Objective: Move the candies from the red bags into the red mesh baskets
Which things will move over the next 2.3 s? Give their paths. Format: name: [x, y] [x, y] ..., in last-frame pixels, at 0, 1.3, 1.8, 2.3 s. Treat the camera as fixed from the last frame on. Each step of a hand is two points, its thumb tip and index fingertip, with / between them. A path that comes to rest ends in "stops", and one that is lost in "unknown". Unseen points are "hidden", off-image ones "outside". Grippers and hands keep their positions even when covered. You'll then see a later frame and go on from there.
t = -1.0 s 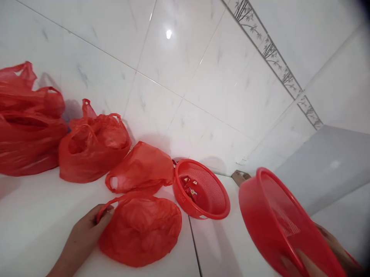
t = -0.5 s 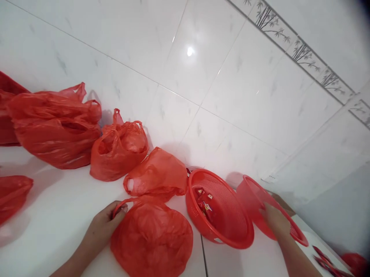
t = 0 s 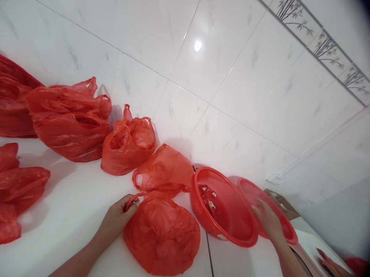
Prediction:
red mesh basket: [224, 207] outside stops
handful of wrapped candies: [208, 198] [219, 244] [226, 234] [233, 222]
left hand: [140, 200]/[136, 209] [130, 202]/[133, 198] [133, 207]/[136, 204] [136, 215]/[139, 211]
right hand: [252, 206]/[253, 202] outside/[210, 243] unknown

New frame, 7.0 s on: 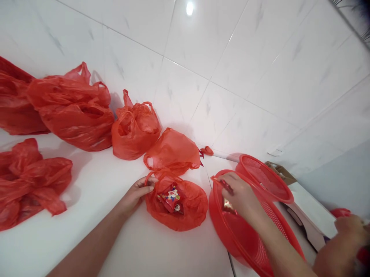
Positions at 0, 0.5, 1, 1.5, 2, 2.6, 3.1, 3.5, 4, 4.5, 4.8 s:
red plastic bag: [177, 202] [173, 206] [175, 204] [176, 203] [183, 184] [184, 199] [185, 198] [176, 193] [180, 194] [175, 205] [173, 202]
handful of wrapped candies: [228, 203] [174, 193] [166, 190] [166, 190] hidden hidden hidden hidden hidden hidden hidden
right hand: [228, 190]/[217, 184] [175, 193]/[169, 184] [202, 204]/[206, 213] [203, 208]/[201, 205] [228, 192]/[229, 196] [228, 193]/[224, 195] [227, 200]/[223, 195] [198, 204]/[212, 177] [209, 179]/[202, 174] [192, 177]/[188, 180] [194, 178]/[184, 179]

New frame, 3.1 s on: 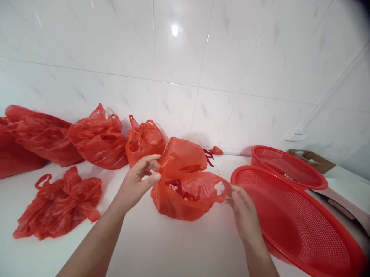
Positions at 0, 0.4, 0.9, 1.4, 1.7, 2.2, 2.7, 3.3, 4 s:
red plastic bag: [186, 194] [183, 193] [186, 193] [185, 204] [183, 202] [184, 211] [185, 207] [184, 210] [189, 206]
left hand: [160, 173]/[159, 158] [164, 194]/[156, 173] [167, 174]/[169, 170] [179, 190]/[181, 190] [171, 182]/[174, 181] [181, 193]/[178, 186] [177, 189]/[182, 187] [177, 189]/[179, 190] [176, 191]/[179, 192]
right hand: [231, 192]/[227, 189] [203, 200]/[216, 174] [211, 176]/[206, 172] [197, 177]/[195, 180] [199, 177]/[190, 180] [182, 190]/[181, 187] [191, 182]/[185, 184] [186, 193]/[183, 180] [198, 181]/[194, 178]

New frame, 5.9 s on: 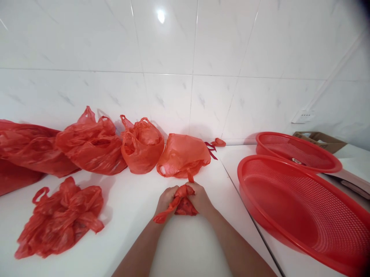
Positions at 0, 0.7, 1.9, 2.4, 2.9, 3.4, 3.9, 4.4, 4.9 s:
red plastic bag: [184, 201] [185, 202] [187, 198] [188, 199] [190, 199] [190, 203] [186, 204] [191, 206] [189, 208]
right hand: [188, 194]/[187, 196] [187, 195]/[183, 192] [206, 175]/[213, 168] [204, 176]/[198, 174] [202, 178]/[198, 173] [193, 187]/[186, 187] [183, 194]/[179, 193] [187, 188]/[185, 192] [191, 187]/[186, 190]

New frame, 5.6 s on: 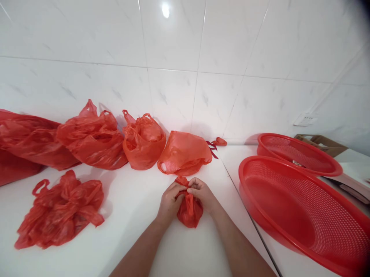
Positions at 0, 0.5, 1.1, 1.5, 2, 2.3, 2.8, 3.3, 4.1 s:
red plastic bag: [189, 207] [188, 207] [190, 205] [191, 204] [193, 200] [193, 200] [179, 209] [68, 199] [61, 199]
left hand: [182, 194]/[189, 190] [179, 194]/[186, 191] [185, 193]/[189, 194] [186, 196]/[188, 195] [191, 199]/[187, 199] [190, 199]/[182, 178] [163, 211]/[169, 205] [80, 197]/[41, 191] [172, 188]/[173, 174]
right hand: [188, 190]/[191, 188] [186, 196]/[186, 188] [192, 190]/[190, 187] [191, 188]/[194, 186] [196, 181]/[198, 180] [202, 175]/[203, 181] [204, 175]/[203, 180] [200, 177]/[200, 182] [183, 180]/[183, 176]

